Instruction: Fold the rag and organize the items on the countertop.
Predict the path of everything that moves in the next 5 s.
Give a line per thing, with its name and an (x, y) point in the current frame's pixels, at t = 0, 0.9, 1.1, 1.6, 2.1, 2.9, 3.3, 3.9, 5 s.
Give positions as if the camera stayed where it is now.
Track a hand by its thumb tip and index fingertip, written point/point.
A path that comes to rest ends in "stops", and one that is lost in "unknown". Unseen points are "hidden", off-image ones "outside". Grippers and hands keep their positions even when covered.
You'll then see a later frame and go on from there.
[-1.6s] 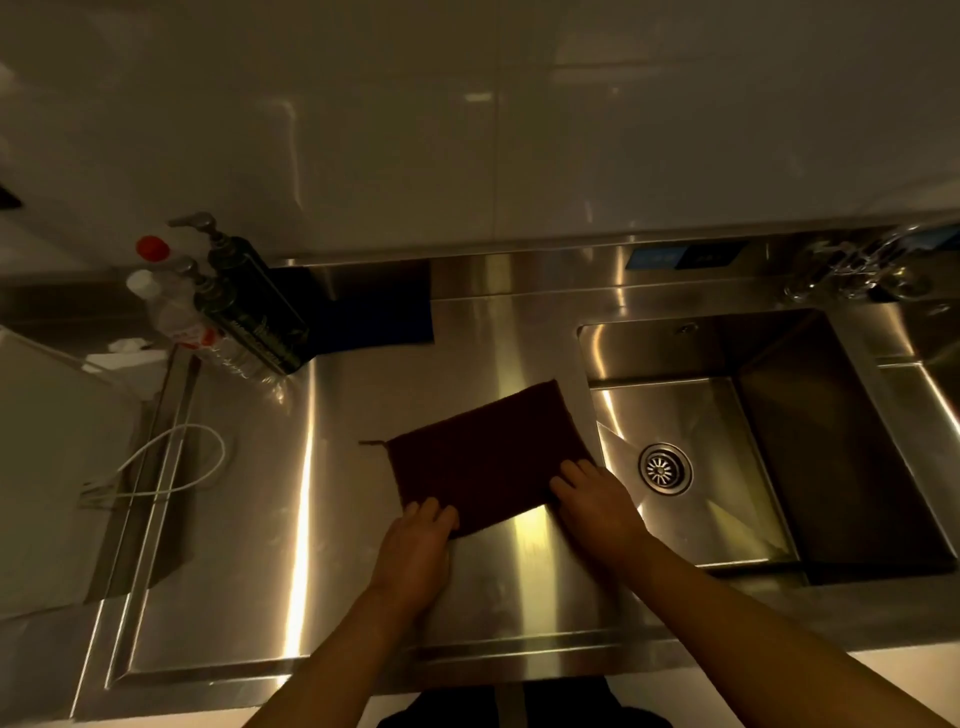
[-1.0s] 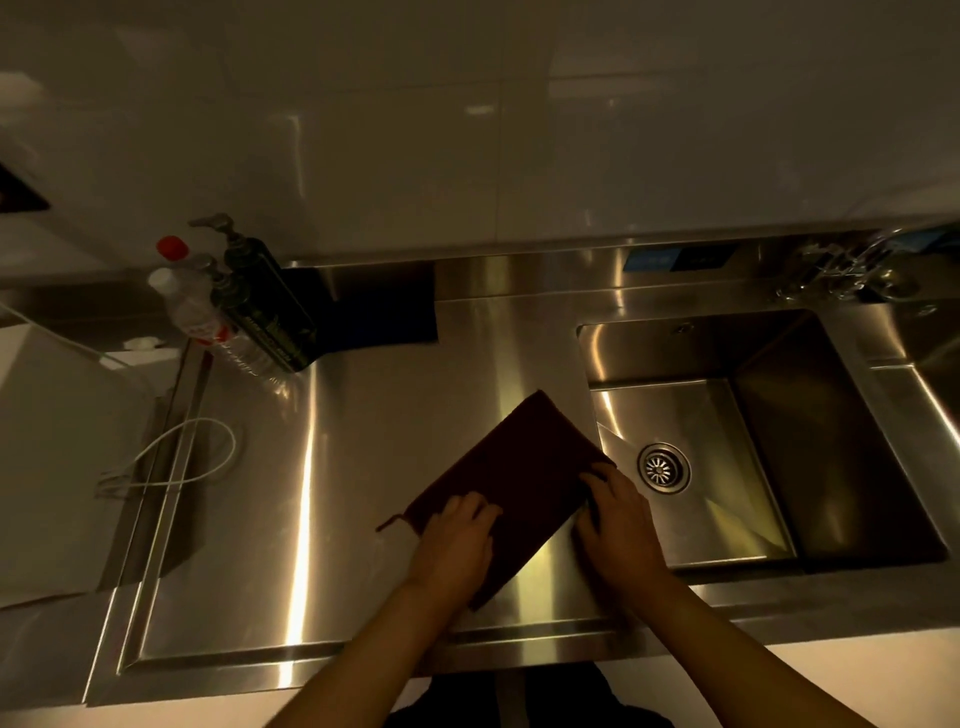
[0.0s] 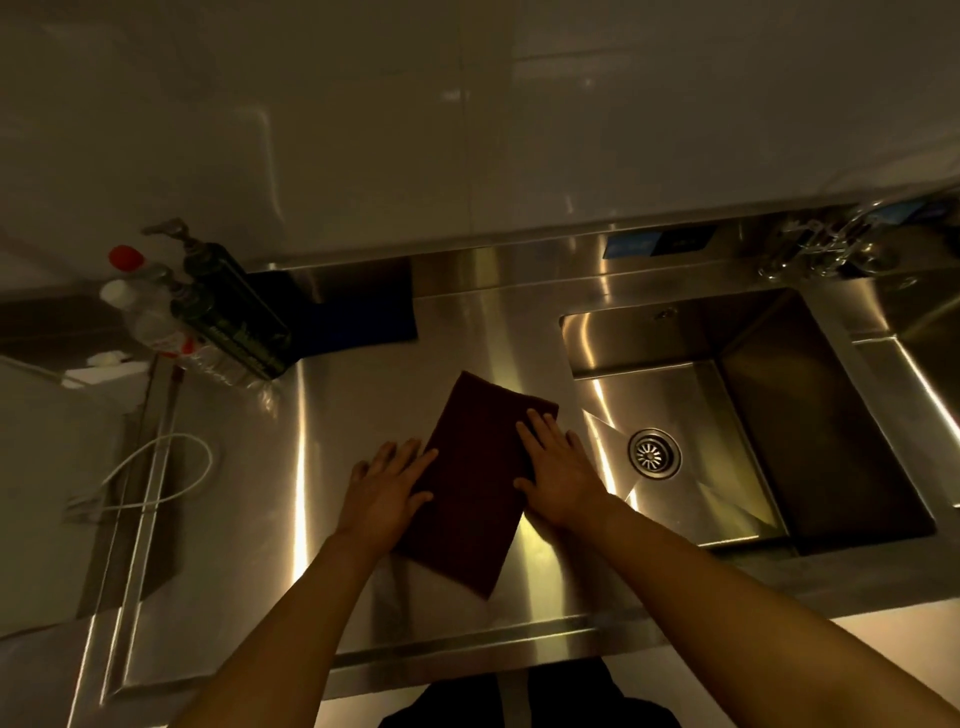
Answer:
dark red rag: (474, 480) (464, 473) (466, 475) (491, 500) (491, 495) (490, 488) (492, 489) (491, 504) (482, 460)
left hand: (429, 489)/(431, 447) (395, 555)/(404, 524) (400, 566)/(411, 536) (460, 608)/(465, 566) (500, 602)/(500, 568) (458, 601)/(476, 566) (467, 597)/(473, 578) (475, 622)/(478, 615) (432, 422)/(427, 425)
right hand: (515, 479)/(522, 418) (485, 568)/(482, 502) (494, 573)/(489, 507) (552, 584)/(525, 526) (562, 635)/(539, 601) (541, 574)/(533, 557) (539, 607)/(527, 567) (552, 600)/(533, 582) (517, 412)/(511, 412)

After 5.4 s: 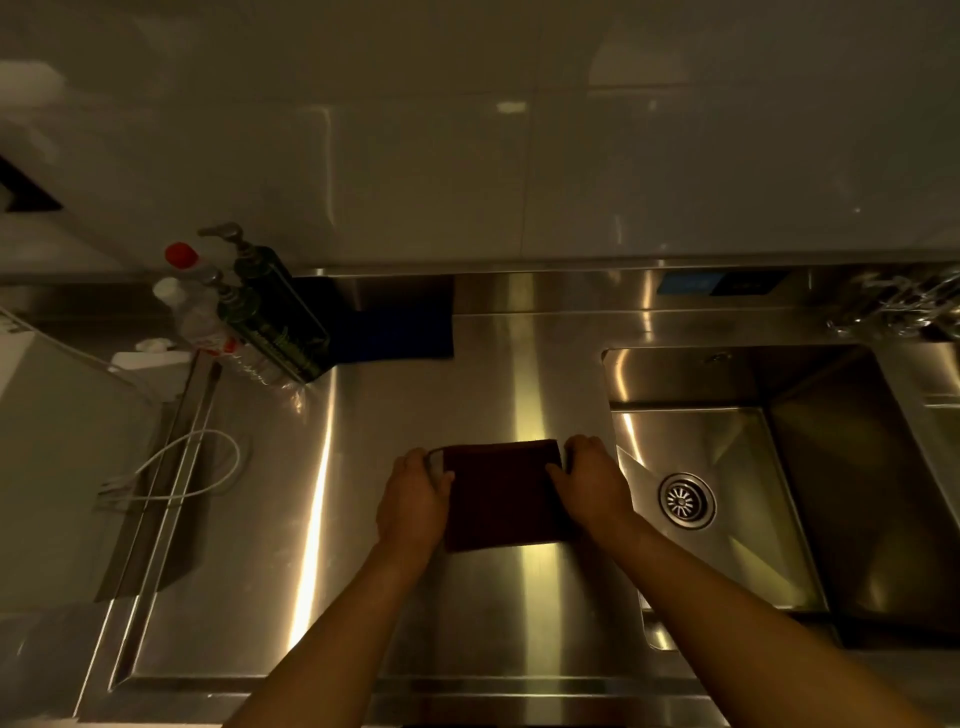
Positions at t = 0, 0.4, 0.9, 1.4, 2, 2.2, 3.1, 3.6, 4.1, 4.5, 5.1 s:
dark red rag: (502, 494) (513, 500) (531, 523) (445, 467) (378, 396) (379, 396) (383, 396) (390, 395) (390, 395) (376, 394) (376, 394)
green pump bottle: (278, 296) (278, 296) (278, 296) (278, 296) (278, 296) (278, 296) (278, 296) (278, 296) (278, 296) (278, 296) (279, 276)
left hand: (447, 470)/(429, 456) (481, 496)/(458, 478) (496, 512)/(489, 504) (402, 442)/(398, 437) (337, 375)/(331, 370) (339, 377)/(332, 369) (344, 412)/(338, 370) (345, 407)/(343, 375) (342, 403)/(342, 375) (278, 364)/(265, 355) (275, 336)/(248, 324)
right hand: (552, 462)/(565, 456) (559, 501)/(565, 481) (564, 518)/(569, 489) (490, 444)/(490, 432) (421, 380)/(420, 366) (425, 382)/(425, 371) (425, 384)/(426, 364) (441, 384)/(435, 375) (449, 386)/(439, 379) (378, 352)/(382, 333) (266, 286)/(273, 253)

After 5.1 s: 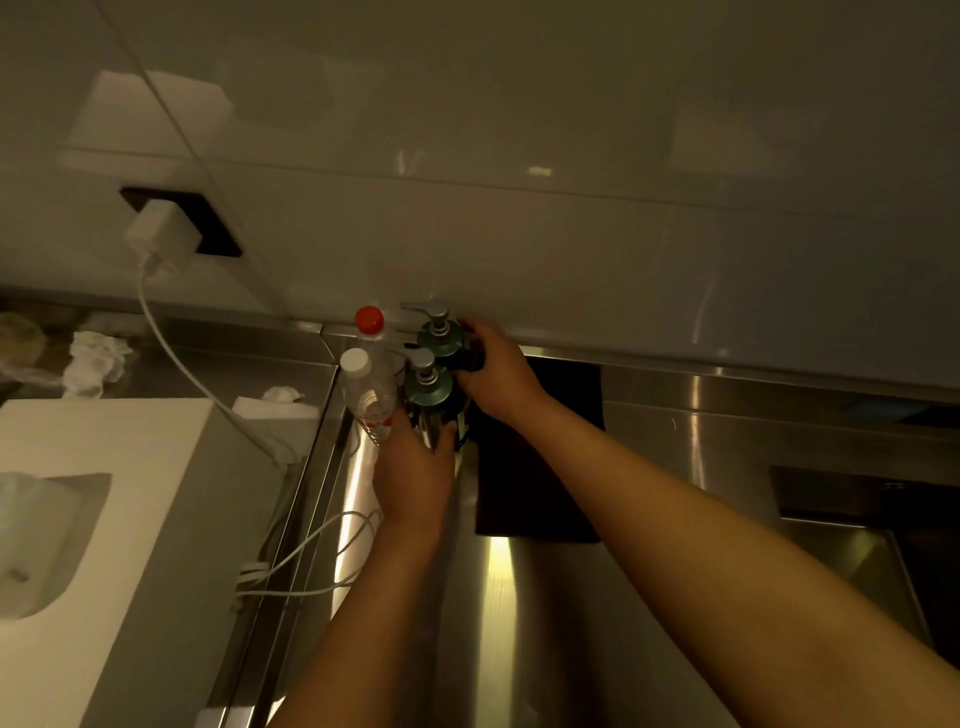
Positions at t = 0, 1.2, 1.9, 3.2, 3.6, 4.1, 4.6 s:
green pump bottle: (430, 399) (436, 458) (445, 474) (646, 363) (648, 371) stops
green pump bottle: (446, 347) (486, 384) (500, 402) (696, 385) stops
left hand: (449, 421)/(415, 401) (455, 485)/(425, 449) (469, 512)/(440, 468) (671, 392)/(647, 349) (676, 396)/(647, 357) (678, 402)/(637, 367) (672, 400)/(648, 358)
right hand: (449, 366)/(456, 328) (474, 403)/(488, 348) (492, 434)/(502, 375) (712, 403)/(724, 355) (708, 401)/(715, 353) (706, 405)/(731, 351) (713, 403)/(733, 351)

